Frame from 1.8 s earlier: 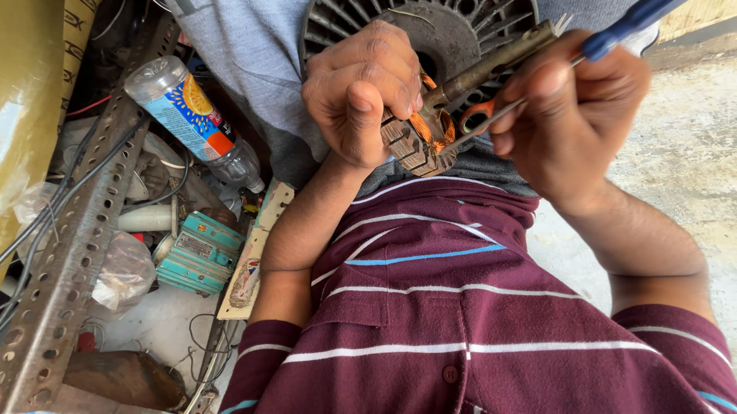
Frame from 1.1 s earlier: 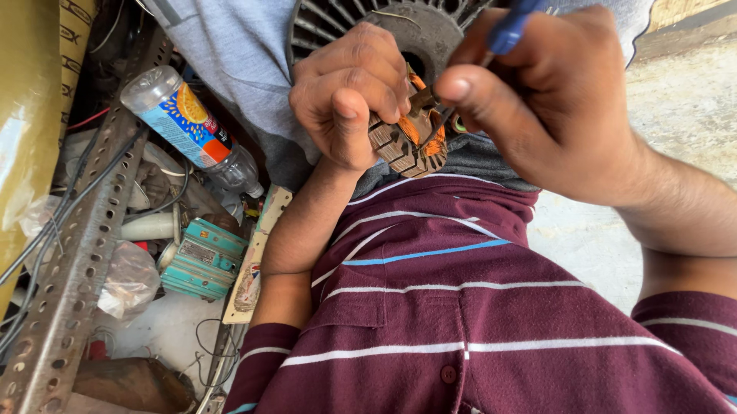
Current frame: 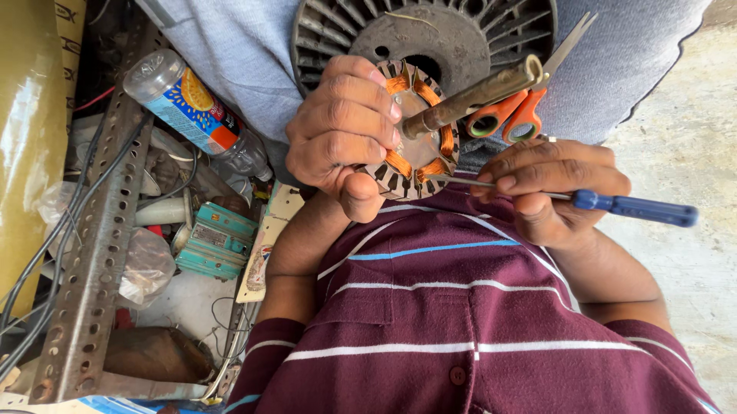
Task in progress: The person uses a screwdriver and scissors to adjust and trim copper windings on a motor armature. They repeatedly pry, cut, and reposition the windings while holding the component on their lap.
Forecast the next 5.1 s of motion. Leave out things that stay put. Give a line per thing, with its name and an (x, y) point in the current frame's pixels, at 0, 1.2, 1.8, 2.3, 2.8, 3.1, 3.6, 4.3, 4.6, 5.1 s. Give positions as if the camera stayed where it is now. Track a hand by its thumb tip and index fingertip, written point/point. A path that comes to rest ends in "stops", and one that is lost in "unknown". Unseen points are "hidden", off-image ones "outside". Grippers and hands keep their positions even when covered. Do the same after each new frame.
copper-wound motor armature with shaft: (405, 130) (420, 137) (394, 138) (386, 133) (387, 137) (387, 157) (391, 203) (454, 184) (485, 153) (499, 132)
blue-handled screwdriver: (564, 197) (594, 153) (535, 148) (519, 152) (518, 152) (519, 178) (560, 293) (515, 273) (526, 279) (513, 246)
left hand: (360, 196)/(379, 152) (379, 183)/(379, 128) (382, 104)/(375, 91) (400, 109)/(402, 111) (404, 106)/(391, 112) (401, 135)/(382, 136) (437, 213)/(387, 188) (462, 172)/(470, 186) (470, 156)/(500, 148) (485, 133)/(508, 119)
right hand: (527, 201)/(511, 182) (579, 154)/(514, 123) (454, 147)/(477, 124) (443, 142)/(468, 119) (444, 150)/(468, 114) (430, 165)/(465, 122) (564, 284)/(545, 225) (473, 252)/(499, 231) (493, 256)/(512, 231) (480, 204)/(496, 202)

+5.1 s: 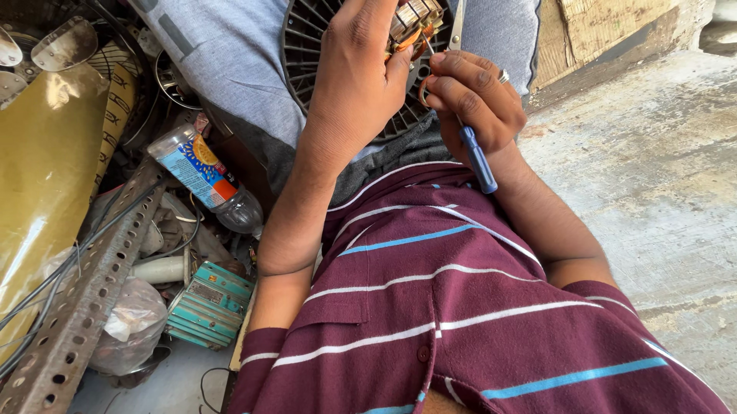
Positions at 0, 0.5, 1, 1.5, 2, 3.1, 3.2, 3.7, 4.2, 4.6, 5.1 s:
copper-wound motor armature with shaft: (412, 22) (415, 22) (418, 22) (422, 22) (421, 31) (417, 33) (420, 29) (419, 31) (419, 39) (422, 61) (414, 53)
blue-handled screwdriver: (462, 121) (464, 125) (461, 119) (472, 113) (451, 126) (442, 93) (444, 98) (442, 96) (441, 108) (445, 128) (442, 145)
left hand: (412, 43)/outside (411, 43)/outside (413, 45)/outside (418, 44)/outside (421, 50)/outside (422, 46)/outside (423, 46)/outside (425, 46)/outside (423, 58)/(424, 9) (422, 73)/(421, 37) (416, 68)/(408, 47)
right hand: (422, 85)/(431, 77) (424, 89)/(433, 80) (426, 77)/(433, 69) (441, 72)/(445, 65) (420, 77)/(428, 73) (436, 98)/(430, 81) (437, 96)/(445, 52) (434, 88)/(438, 49) (437, 102)/(439, 66) (439, 114)/(439, 78) (429, 118)/(430, 79)

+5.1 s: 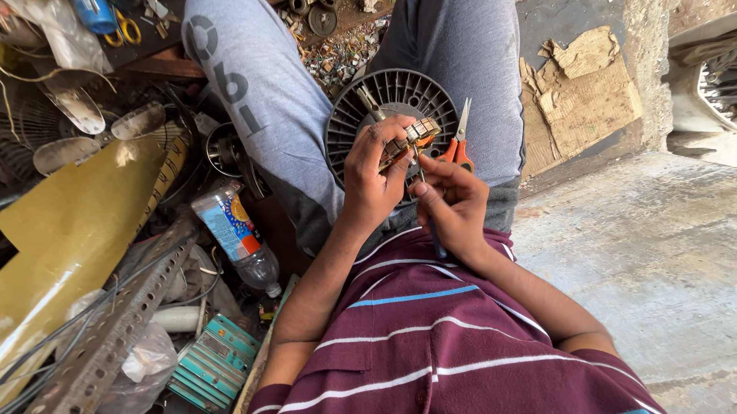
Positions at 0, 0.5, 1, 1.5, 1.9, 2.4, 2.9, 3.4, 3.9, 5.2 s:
copper-wound motor armature with shaft: (409, 138) (399, 140) (384, 139) (372, 137) (366, 136) (368, 133) (364, 135) (367, 130) (373, 125) (360, 133)
blue-handled screwdriver: (431, 209) (426, 204) (447, 199) (438, 168) (432, 152) (426, 139) (424, 137) (440, 112) (449, 130) (425, 150)
left hand: (410, 149)/(404, 134) (405, 143)/(391, 133) (393, 143)/(379, 134) (383, 141)/(368, 133) (379, 139)/(363, 129) (380, 135)/(360, 126) (379, 133)/(352, 119) (385, 130)/(356, 111) (385, 132)/(368, 108) (365, 127)/(366, 124)
right hand: (421, 188)/(422, 159) (413, 182)/(411, 151) (432, 170)/(421, 150) (424, 162)/(409, 145) (424, 153)/(394, 141) (415, 149)/(388, 136) (409, 134)/(378, 138) (411, 126)/(403, 121) (424, 136)/(428, 127) (414, 138)/(421, 130)

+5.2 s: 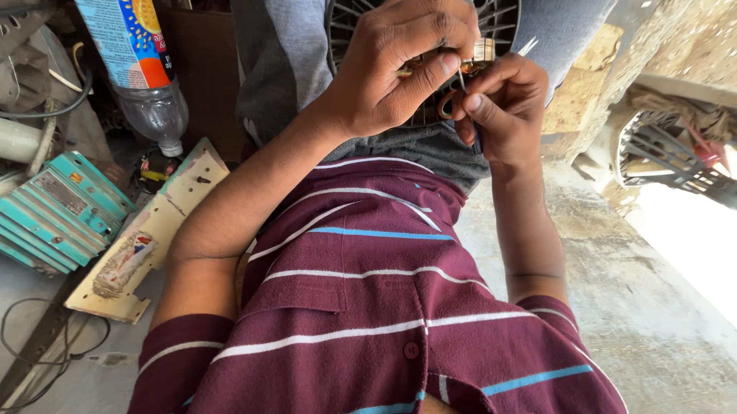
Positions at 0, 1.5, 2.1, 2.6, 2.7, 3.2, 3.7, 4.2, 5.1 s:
copper-wound motor armature with shaft: (447, 60) (431, 61) (435, 64) (433, 66) (433, 63) (439, 53) (442, 52) (440, 53) (430, 55)
blue-handled screwdriver: (472, 115) (503, 83) (508, 84) (526, 115) (515, 116) (516, 121) (514, 117) (517, 115) (505, 115)
left hand: (463, 57)/(462, 51) (456, 81)/(451, 31) (463, 79)/(456, 41) (463, 72)/(452, 37) (463, 75)/(452, 34) (464, 63)/(460, 17) (465, 61)/(452, 31) (456, 59)/(445, 37) (455, 63)/(441, 33)
right hand: (471, 94)/(481, 88) (479, 67)/(487, 74) (473, 74)/(493, 77) (503, 100)/(505, 96) (499, 111)/(484, 100) (496, 108)/(482, 87) (503, 118)/(482, 83) (499, 106)/(493, 85) (508, 117)/(496, 91)

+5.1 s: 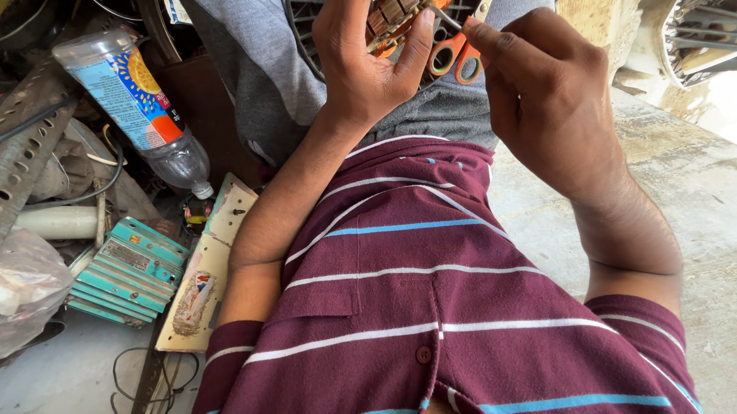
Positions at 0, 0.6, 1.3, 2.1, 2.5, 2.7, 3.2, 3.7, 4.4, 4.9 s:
copper-wound motor armature with shaft: (397, 17) (398, 14) (395, 14) (393, 18) (392, 10) outside (398, 9) (395, 23) (391, 13) (392, 17)
blue-handled screwdriver: (495, 53) (489, 56) (499, 55) (492, 27) (517, 33) (530, 35) (611, 11) outside outside outside
left hand: (428, 15)/outside (426, 8)/outside (429, 7)/outside (437, 4)/outside outside outside (420, 38)/outside (416, 55)/(437, 14) (413, 48)/(429, 13) (415, 48)/(433, 16)
right hand: (502, 55)/(473, 31) (484, 66)/(462, 30) (503, 70)/(474, 36) (492, 43)/(485, 7) (474, 40)/(484, 15) (535, 64)/(495, 17) (606, 2)/outside outside outside/(438, 3) outside/(422, 8)

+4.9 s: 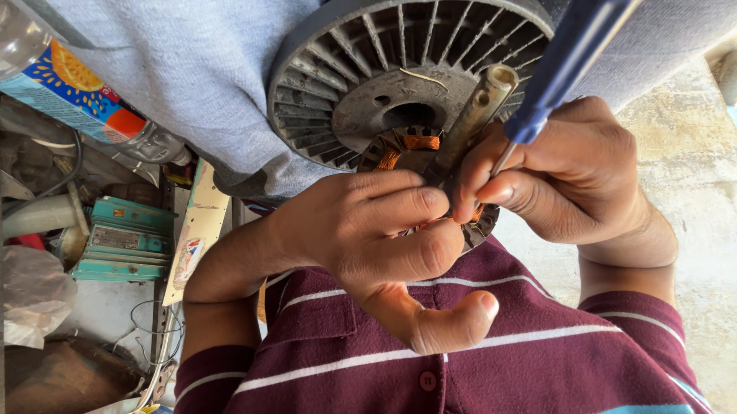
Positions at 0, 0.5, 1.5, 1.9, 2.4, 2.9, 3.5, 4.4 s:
copper-wound motor armature with shaft: (428, 190) (432, 188) (436, 183) (432, 184) (430, 184) (430, 184) (440, 232) (501, 289)
blue-handled screwdriver: (510, 149) (458, 162) (596, 171) (513, 185) (575, 111) (505, 158) (402, 130) (563, 301)
left hand: (449, 248)/(479, 312) (442, 231)/(464, 289) (453, 216)/(456, 265) (457, 225)/(456, 258) (453, 224)/(451, 252) (452, 225)/(446, 246) (464, 251)/(434, 248) (516, 271)/(518, 303)
right hand: (485, 190)/(474, 191) (452, 202)/(454, 182) (526, 196)/(512, 187) (480, 214)/(483, 199) (536, 169)/(503, 166) (480, 196)/(476, 188) (436, 193)/(436, 181) (542, 281)/(563, 269)

